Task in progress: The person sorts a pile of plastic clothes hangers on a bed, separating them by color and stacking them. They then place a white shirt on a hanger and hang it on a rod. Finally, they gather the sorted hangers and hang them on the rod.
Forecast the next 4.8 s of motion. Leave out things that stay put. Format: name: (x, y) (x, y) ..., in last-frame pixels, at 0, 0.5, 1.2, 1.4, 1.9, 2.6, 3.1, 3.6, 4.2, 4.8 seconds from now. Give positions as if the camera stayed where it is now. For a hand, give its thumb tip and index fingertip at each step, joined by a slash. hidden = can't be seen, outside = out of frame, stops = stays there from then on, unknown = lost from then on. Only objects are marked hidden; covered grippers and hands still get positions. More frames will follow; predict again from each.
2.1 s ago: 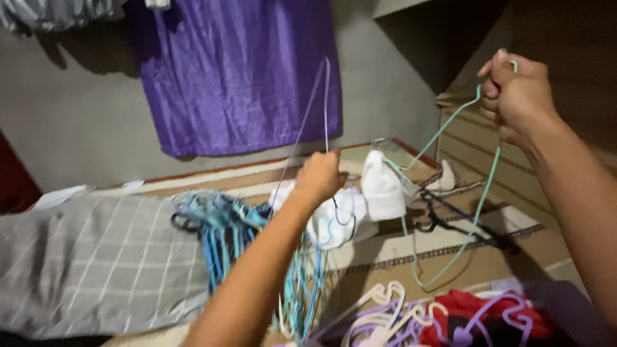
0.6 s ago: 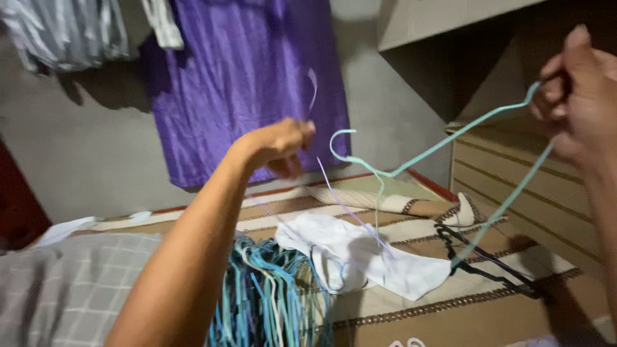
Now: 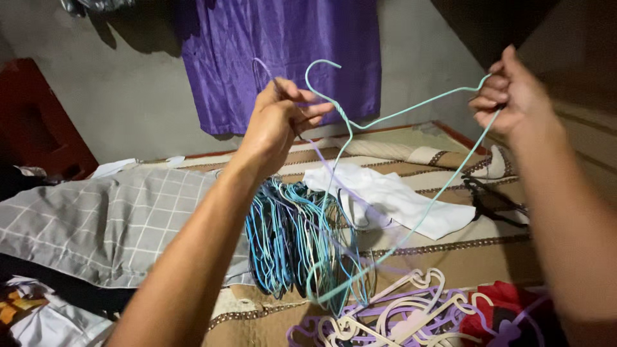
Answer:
mint green wire hanger: (386, 173) (321, 192) (307, 168) (325, 173) (372, 244) (348, 263) hidden hidden hidden hidden
purple wire hanger: (352, 212) (230, 230) (236, 186) (259, 197) (370, 259) (354, 267) hidden hidden hidden hidden
white shirt on a blue hanger: (386, 198) (386, 198) (386, 179) (406, 141) (416, 189) (431, 187) stops
black hanger bunched with a purple wire hanger: (494, 202) (494, 202) (494, 202) (494, 202) (494, 202) (494, 202) (494, 202) (494, 202) (496, 202) (505, 208)
left hand: (297, 112)/(298, 91) (284, 96)/(269, 88) (248, 45)/(255, 68) (278, 75)/(275, 76) (330, 180)/(328, 182) (318, 223)/(316, 220) (312, 226)/(304, 226) (324, 202)/(318, 205) (422, 174)/(412, 166) (435, 168)/(430, 159)
right hand: (510, 44)/(499, 71) (390, 129)/(384, 128) (402, 159)/(408, 153) (413, 130)/(419, 120) (415, 164)/(412, 166) (329, 246)/(348, 216) (310, 241)/(335, 212) (335, 224)/(351, 196) (504, 222)/(521, 196) (512, 241)/(515, 236)

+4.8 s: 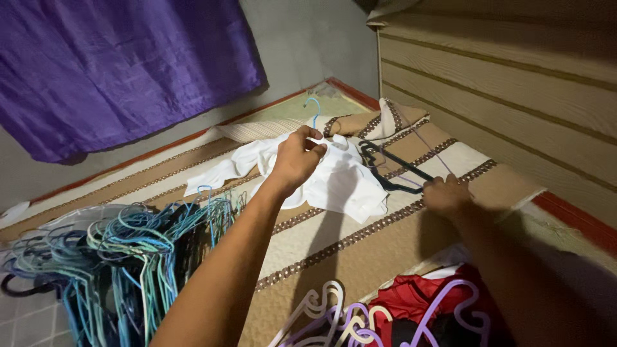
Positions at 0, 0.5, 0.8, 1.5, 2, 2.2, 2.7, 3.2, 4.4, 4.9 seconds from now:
black hanger bunched with a purple wire hanger: (403, 173) (443, 133) (387, 64) outside (143, 243) (183, 217) (226, 250) (244, 273) (202, 253) (202, 253)
left hand: (322, 148)/(318, 138) (260, 134)/(257, 131) (204, 137)/(205, 136) (122, 143)/(86, 134) (179, 146)/(128, 107) (205, 171)/(121, 124) (180, 235)/(163, 213) (207, 249)/(201, 233) (222, 298)/(204, 285) (190, 295)/(189, 271)
right hand: (427, 197)/(430, 190) (465, 116)/(475, 119) (441, 64)/(457, 76) (227, 184)/(239, 174) (218, 217)/(223, 189) (248, 208)/(257, 198) (258, 249)/(264, 230) (241, 232)/(253, 221) (320, 305)/(301, 282) (324, 299)/(310, 265)

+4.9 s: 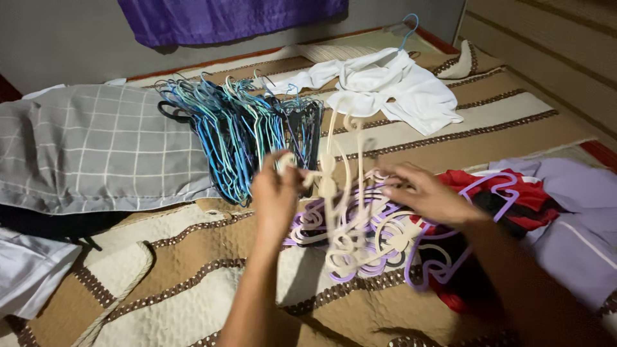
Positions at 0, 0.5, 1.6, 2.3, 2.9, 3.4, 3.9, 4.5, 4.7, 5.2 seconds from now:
cream plastic bow hanger: (339, 188) (308, 213) (322, 204) (279, 200) (219, 223) (192, 256) (177, 276) (163, 300) (159, 286) (204, 289)
purple plastic bow hanger: (461, 229) (445, 230) (351, 245) (339, 197) (139, 258) (158, 290) (122, 320) outside outside (174, 321)
cream plastic bow hanger: (376, 246) (376, 246) hidden (307, 255) (296, 265) (293, 257) (282, 237) (240, 171) (242, 160) (250, 158)
bunch of cream and lilac plastic hangers: (362, 229) (362, 229) (362, 229) (362, 229) (362, 229) (362, 229) (362, 229) (270, 270) (247, 278) (258, 271)
left hand: (292, 166)/(289, 150) (269, 163)/(264, 146) (317, 183)/(299, 166) (255, 159)/(244, 155) (226, 125)/(208, 118) (144, 130)/(133, 115) (154, 152)/(163, 140) (235, 211)/(217, 189) (228, 223)/(203, 202) (214, 235)/(219, 216)
right hand: (386, 194)/(376, 171) (444, 217)/(429, 195) (384, 198)/(349, 181) (365, 170)/(369, 154) (262, 159)/(249, 151) (246, 180)/(240, 167) (271, 204)/(264, 204) (267, 144)/(259, 138) (270, 131)/(261, 122) (276, 140)/(270, 132)

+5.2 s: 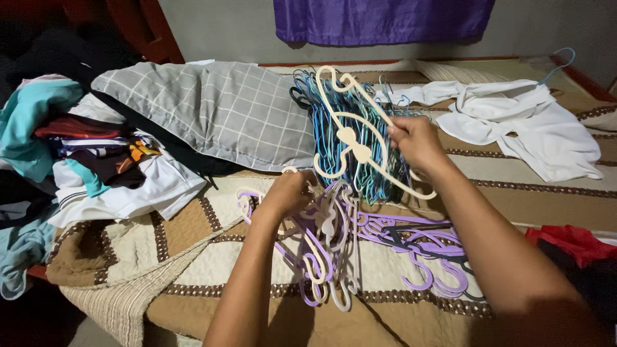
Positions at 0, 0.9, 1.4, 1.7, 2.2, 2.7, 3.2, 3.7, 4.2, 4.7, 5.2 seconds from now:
cream plastic bow hanger: (294, 236) (263, 249) (305, 202) (310, 209) (323, 188) (330, 171) (312, 172) (298, 172) (311, 189) (328, 194) (347, 197)
purple plastic bow hanger: (301, 241) (272, 254) (302, 207) (312, 212) (325, 193) (331, 178) (310, 176) (296, 175) (313, 193) (327, 198) (347, 201)
cream plastic bow hanger: (366, 140) (355, 159) (345, 158) (345, 169) (334, 178) (347, 156) (330, 160) (310, 161) (319, 179) (339, 185) (361, 189)
bunch of cream and lilac plastic hangers: (337, 241) (327, 245) (310, 211) (306, 209) (321, 193) (334, 184) (315, 182) (299, 181) (307, 196) (322, 201) (342, 204)
bunch of purple and dark plastic hangers: (424, 241) (424, 241) (424, 241) (424, 241) (424, 241) (413, 222) (417, 224) (430, 178) (385, 166) (375, 179) (388, 179)
left hand: (307, 197)/(314, 183) (292, 207)/(279, 207) (296, 142)/(292, 134) (313, 132)/(294, 118) (306, 117)/(293, 113) (315, 108)/(312, 102) (319, 111)/(322, 105) (327, 113)/(323, 109) (355, 147)/(298, 116) (383, 157)/(341, 142) (362, 149)/(326, 123)
right hand: (388, 132)/(383, 124) (372, 157)/(365, 151) (360, 165)/(352, 155) (353, 178)/(340, 164) (365, 176)/(357, 178) (457, 241)/(431, 232) (443, 249)/(429, 230) (441, 186)/(438, 181) (381, 172)/(376, 166) (360, 182)/(345, 148) (368, 180)/(361, 163)

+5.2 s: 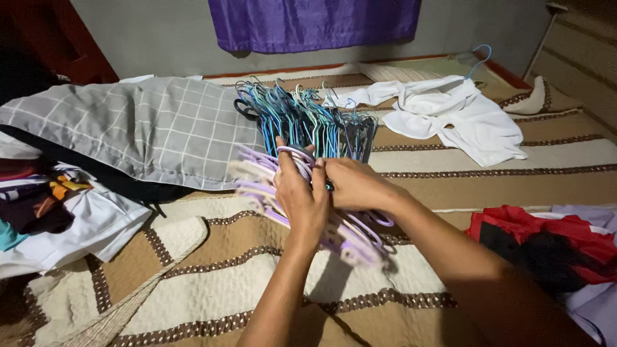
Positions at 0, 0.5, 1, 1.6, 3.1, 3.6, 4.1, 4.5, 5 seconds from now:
cream plastic bow hanger: (308, 212) (314, 221) (271, 229) (258, 225) (239, 207) (191, 38) outside outside hidden
purple plastic bow hanger: (308, 216) (314, 224) (271, 233) (260, 228) (243, 209) (193, 45) outside outside hidden
cream plastic bow hanger: (314, 206) (319, 216) (275, 224) (263, 220) (245, 202) (196, 25) outside outside hidden
bunch of cream and lilac plastic hangers: (305, 219) (309, 227) (267, 235) (255, 232) (237, 212) (186, 49) outside outside hidden
bunch of purple and dark plastic hangers: (333, 198) (339, 208) (282, 224) (258, 221) (246, 179) outside hidden hidden hidden
left hand: (318, 161)/(279, 138) (322, 166)/(300, 164) (282, 186)/(261, 181) (277, 200)/(259, 178) (283, 200)/(268, 193) outside unknown
right hand: (330, 191)/(322, 174) (324, 191)/(312, 174) (304, 234)/(315, 190) (293, 264)/(305, 217) (302, 224)/(322, 195) (284, 133)/(308, 77) (166, 96)/(170, 39) (54, 141)/(60, 105) outside

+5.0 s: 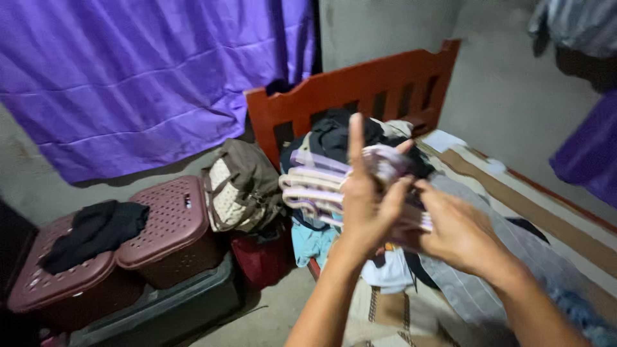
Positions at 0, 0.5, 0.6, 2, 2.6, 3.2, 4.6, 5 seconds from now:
cream plastic bow hanger: (347, 198) (252, 224) (217, 226) (176, 150) (180, 147) (179, 140) (268, 84) (287, 43)
purple plastic bow hanger: (347, 202) (253, 228) (218, 230) (177, 153) (180, 149) (179, 141) (268, 87) (287, 46)
cream plastic bow hanger: (352, 191) (256, 218) (220, 220) (179, 146) (183, 144) (182, 137) (271, 81) (289, 39)
bunch of cream and lilac plastic hangers: (342, 205) (249, 232) (214, 234) (174, 155) (178, 151) (176, 143) (266, 88) (286, 47)
bunch of purple and dark plastic hangers: (366, 183) (271, 208) (236, 210) (199, 136) (195, 135) (206, 125) (280, 78) (290, 33)
left hand: (403, 178)/(351, 115) (240, 180)/(205, 139) (207, 182)/(176, 145) (172, 125)/(155, 104) (181, 124)/(164, 104) (197, 116)/(177, 96) (275, 46)/(257, 19) outside
right hand: (402, 232)/(418, 186) (283, 196)/(280, 195) (246, 196)/(253, 201) (205, 128)/(207, 129) (200, 137)/(198, 137) (209, 117)/(214, 116) (293, 66)/(295, 68) (295, 46)/(301, 13)

